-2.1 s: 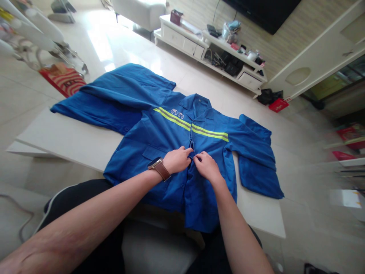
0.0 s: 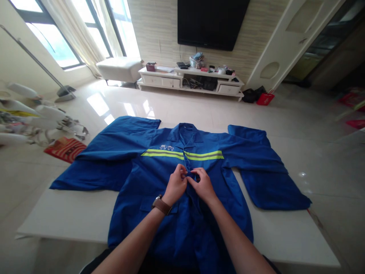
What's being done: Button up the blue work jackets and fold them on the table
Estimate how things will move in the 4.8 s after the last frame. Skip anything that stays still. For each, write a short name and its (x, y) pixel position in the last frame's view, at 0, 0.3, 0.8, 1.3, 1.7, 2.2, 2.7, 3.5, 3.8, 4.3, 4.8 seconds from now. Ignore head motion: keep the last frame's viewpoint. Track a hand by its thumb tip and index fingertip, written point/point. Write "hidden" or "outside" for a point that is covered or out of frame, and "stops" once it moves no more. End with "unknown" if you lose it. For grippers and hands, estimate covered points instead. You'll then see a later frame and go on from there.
left hand: (184, 178)/(186, 172) (185, 181)/(192, 168) (185, 173)/(183, 170) (184, 172)/(187, 169) (185, 172)/(188, 168) (184, 174)/(189, 170) (185, 174)/(190, 171) (184, 175)/(189, 170) (185, 175)/(188, 171) (182, 184)/(186, 180) (184, 194)/(185, 196)
right hand: (189, 177)/(189, 173) (190, 177)/(189, 171) (192, 172)/(188, 172) (194, 170)/(192, 171) (199, 174)/(194, 170) (192, 173)/(189, 172) (193, 172)/(190, 172) (193, 172)/(192, 173) (193, 172)/(192, 172) (194, 170)/(193, 171) (197, 175)/(196, 175)

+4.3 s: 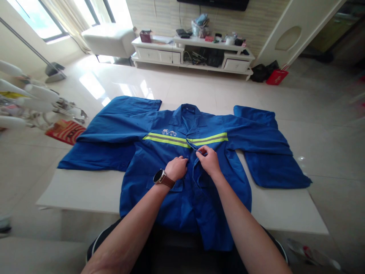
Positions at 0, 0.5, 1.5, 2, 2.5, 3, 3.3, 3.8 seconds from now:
left hand: (186, 165)/(190, 161) (188, 174)/(188, 175) (180, 171)/(185, 173) (181, 171)/(185, 173) (178, 170)/(183, 173) (180, 170)/(185, 173) (181, 173)/(185, 174) (189, 175)/(193, 175)
right hand: (197, 152)/(197, 153) (201, 156)/(200, 156) (195, 141)/(194, 140) (189, 142)/(190, 142) (192, 142)/(191, 140) (191, 141)/(190, 141) (191, 141)/(191, 140) (191, 138)/(193, 138)

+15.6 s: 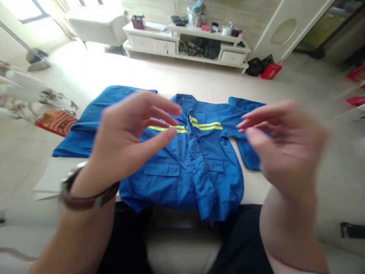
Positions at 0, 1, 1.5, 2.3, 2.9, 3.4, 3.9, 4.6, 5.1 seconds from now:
blue work jacket with yellow stripes: (184, 146) (189, 159) (188, 174) (184, 174) (184, 177) stops
left hand: (178, 141)/(178, 134) (185, 213)/(199, 199) (166, 193)/(170, 191) unknown

